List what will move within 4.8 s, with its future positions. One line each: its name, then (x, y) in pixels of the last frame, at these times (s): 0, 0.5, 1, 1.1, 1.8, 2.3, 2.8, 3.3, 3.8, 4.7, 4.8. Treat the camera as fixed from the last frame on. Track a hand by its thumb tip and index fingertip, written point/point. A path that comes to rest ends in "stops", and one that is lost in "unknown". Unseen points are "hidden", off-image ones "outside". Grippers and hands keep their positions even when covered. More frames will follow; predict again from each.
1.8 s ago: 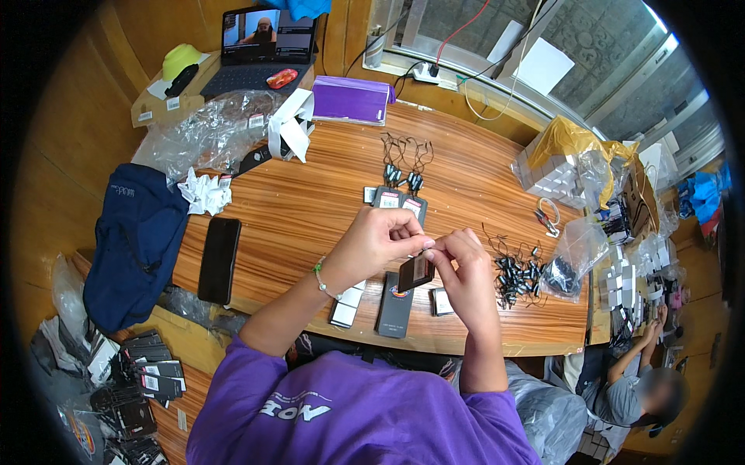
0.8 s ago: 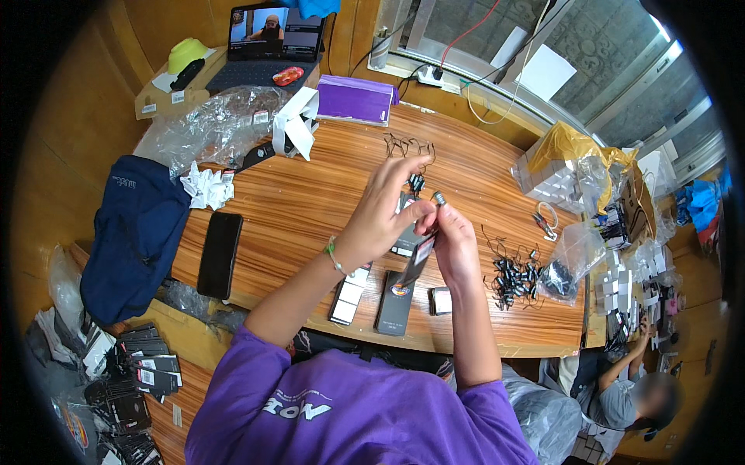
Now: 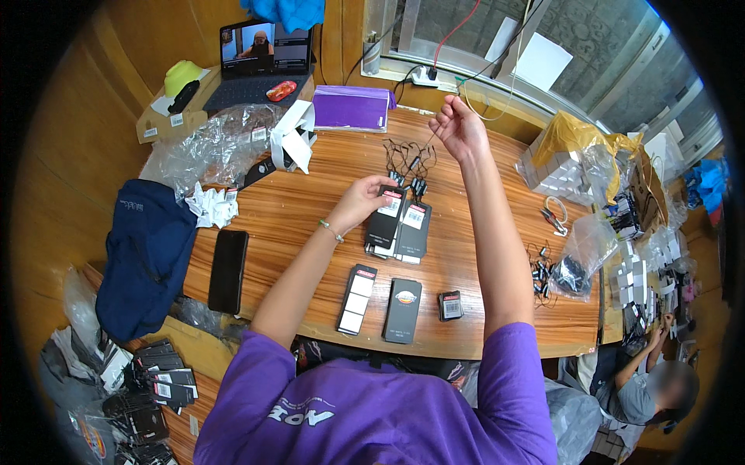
black hang tag set with cord: (385, 217) (413, 226) (415, 229) (413, 232) (418, 224) stops
black Dickies hang tag: (403, 310) (403, 310) (403, 310) (403, 310) (403, 310) (398, 312) (413, 310) (415, 305) (453, 302) (433, 313) (432, 296)
black cord with plastic seal: hidden hidden hidden hidden hidden hidden hidden (542, 256) (503, 257) (475, 265) (477, 262)
left hand: (392, 201)/(397, 186) (417, 217)/(421, 203) (416, 216)/(415, 198) (406, 221)/(406, 204) (402, 314)/(403, 279) (402, 302)/(411, 285) (415, 296)/(419, 279) (415, 293)/(419, 279) (453, 289)/(461, 279) (436, 298)/(444, 289) (433, 281)/(441, 271)
right hand: (456, 97)/(447, 98) (460, 105)/(450, 106) (431, 119)/(420, 119) (428, 122)/(418, 123) (450, 302)/(450, 282) (455, 302)/(451, 294) (508, 268)/(512, 264) (549, 250)/(546, 250) (514, 252)/(510, 237) (551, 220)/(556, 209) (545, 234)/(551, 214)

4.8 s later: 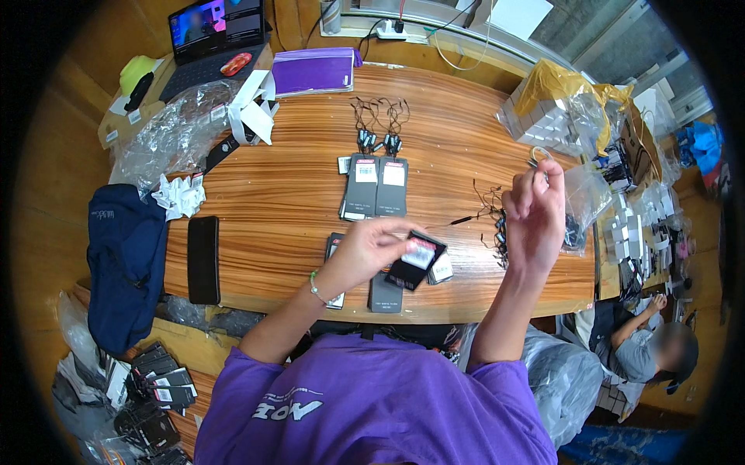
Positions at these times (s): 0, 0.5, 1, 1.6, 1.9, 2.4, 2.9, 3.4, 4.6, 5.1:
black Dickies hang tag: (416, 260) (407, 218) (407, 222) (405, 212) (403, 214) (396, 212) (374, 175) (416, 237) (380, 242) (384, 232)
black cord with plastic seal: (461, 221) hidden hidden hidden (409, 240) (420, 232) (432, 223) (447, 212) hidden hidden
narrow hang tag with white labels: (334, 246) hidden hidden hidden hidden hidden hidden hidden (356, 211) (366, 216)
left hand: (414, 245)/(422, 232) (403, 214)/(405, 192) (403, 215)/(407, 196) (406, 218)/(411, 198) (403, 216)/(409, 200) (394, 216)/(401, 200) (393, 220)/(410, 211) (400, 231)/(410, 200) (375, 215)/(373, 200) (377, 220)/(380, 203)
right hand: (537, 186)/(542, 165) (426, 219)/(436, 196) (425, 216)/(435, 190) (423, 210)/(437, 184) (420, 211)/(435, 186) (410, 206)/(426, 186) (422, 208)/(419, 195) (517, 176)/(511, 168) (401, 211)/(408, 177) (404, 213)/(413, 175)

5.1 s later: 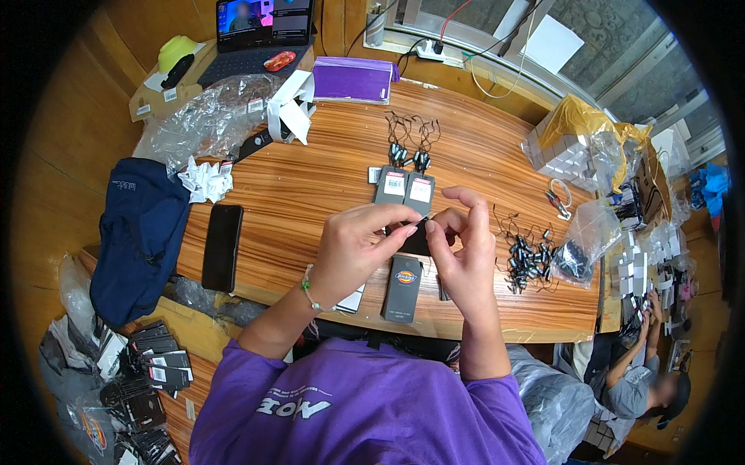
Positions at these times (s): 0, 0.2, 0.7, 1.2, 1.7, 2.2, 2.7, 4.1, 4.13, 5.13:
black Dickies hang tag: (416, 241) (418, 246) (398, 253) (423, 233) (438, 247) (407, 241) (405, 254) (399, 283) (405, 279) (406, 258)
black cord with plastic seal: hidden hidden hidden (435, 238) (465, 235) hidden hidden (430, 242) (430, 243) (431, 225)
narrow hang tag with white labels: (398, 224) (402, 225) (367, 185) (425, 224) hidden hidden hidden (394, 287) (402, 282) hidden
left hand: (408, 230)/(414, 214) (410, 231)/(414, 215) (410, 232)/(422, 223) (400, 225)/(398, 235) (437, 258)/(433, 244) (412, 226)/(415, 217) (412, 221)/(409, 213) (426, 229)/(431, 230) (426, 229)/(430, 229) (424, 217)/(429, 214)
right hand: (434, 226)/(448, 192) (434, 223)/(450, 192) (440, 220)/(436, 206) (529, 191)/(524, 184) (520, 195)/(517, 185) (445, 231)/(457, 207) (433, 233)/(448, 211) (433, 242)/(447, 205) (434, 242)/(446, 205) (441, 220)/(438, 200)

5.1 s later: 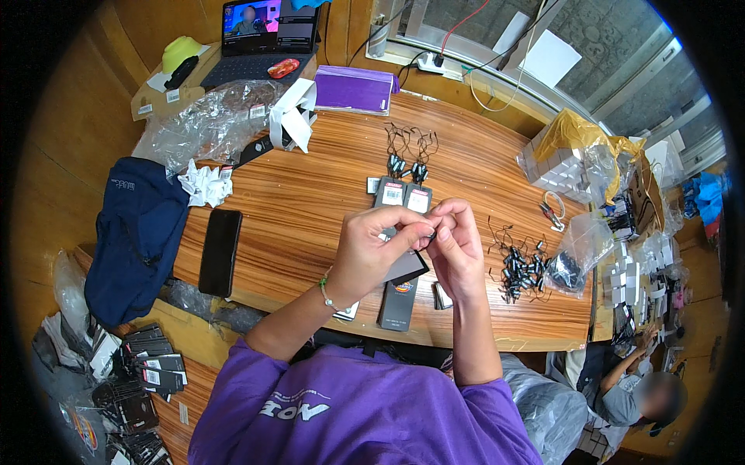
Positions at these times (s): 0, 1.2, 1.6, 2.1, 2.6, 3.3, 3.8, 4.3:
black Dickies hang tag: (405, 267) (413, 243) (401, 232) (380, 210) (377, 185) (381, 196) (389, 205) (403, 206)
black cord with plastic seal: (430, 236) (444, 185) (443, 189) (422, 151) (405, 163) (404, 159) (403, 152) (399, 165)
left hand: (423, 228)/(428, 225) (427, 255)/(406, 220) (412, 247)/(400, 225) (385, 190)/(387, 179) (388, 165)/(391, 151) (387, 177)/(391, 165) (389, 190)/(390, 174) (382, 239)/(386, 211)
right hand: (440, 232)/(437, 212) (444, 199)/(436, 205) (440, 201)/(429, 199) (432, 151)/(419, 146) (412, 128)/(400, 123) (443, 112)/(441, 106) (421, 109)/(420, 106) (413, 128)/(419, 118)

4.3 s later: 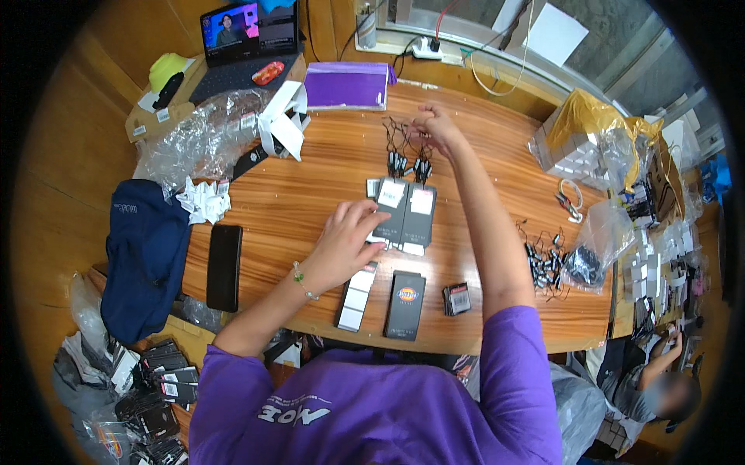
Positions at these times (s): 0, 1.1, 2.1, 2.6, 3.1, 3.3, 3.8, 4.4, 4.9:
black Dickies hang tag: (405, 305) (405, 305) (405, 305) (405, 305) (405, 305) (405, 305) (405, 304) (427, 305) (410, 289)
left hand: (383, 246)/(385, 216) (445, 201)/(440, 194) (433, 138)/(428, 137) (402, 111)/(398, 112) (419, 135)/(412, 118) (412, 266)/(405, 237) (400, 308)/(401, 273) (422, 299)/(425, 271) (402, 280)/(400, 256)
right hand: (412, 120)/(418, 108) (493, 255)/(492, 250) (491, 255)/(490, 249) (492, 254)/(490, 250) (493, 254)/(492, 251) (487, 263)/(487, 256) (462, 295)/(465, 279) (439, 292)/(448, 274) (542, 253)/(540, 255)

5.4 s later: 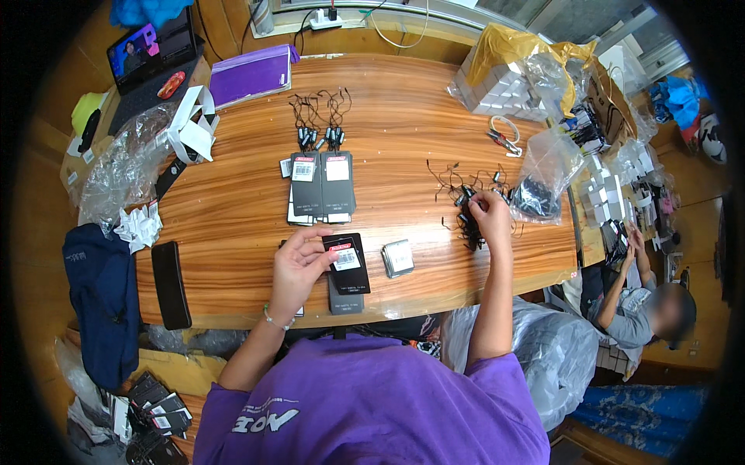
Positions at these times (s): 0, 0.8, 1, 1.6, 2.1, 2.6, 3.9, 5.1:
black Dickies hang tag: (347, 264) (358, 266) (388, 276) (374, 305) (353, 302) hidden (319, 229) (323, 229)
black cord with plastic seal: hidden (478, 203) (412, 235) (402, 258) (375, 260) (373, 267) hidden hidden
left hand: (334, 255)/(328, 232) (349, 262)/(349, 245) (379, 268)/(385, 254) (362, 300)/(369, 291) (341, 294)/(343, 284) unknown
right hand: (473, 203)/(478, 200) (487, 198)/(488, 187) (428, 223)/(425, 207) (462, 218)/(448, 215) (476, 243)/(473, 217) (505, 256)/(473, 220) (366, 233)/(363, 227) (329, 240)/(334, 239)

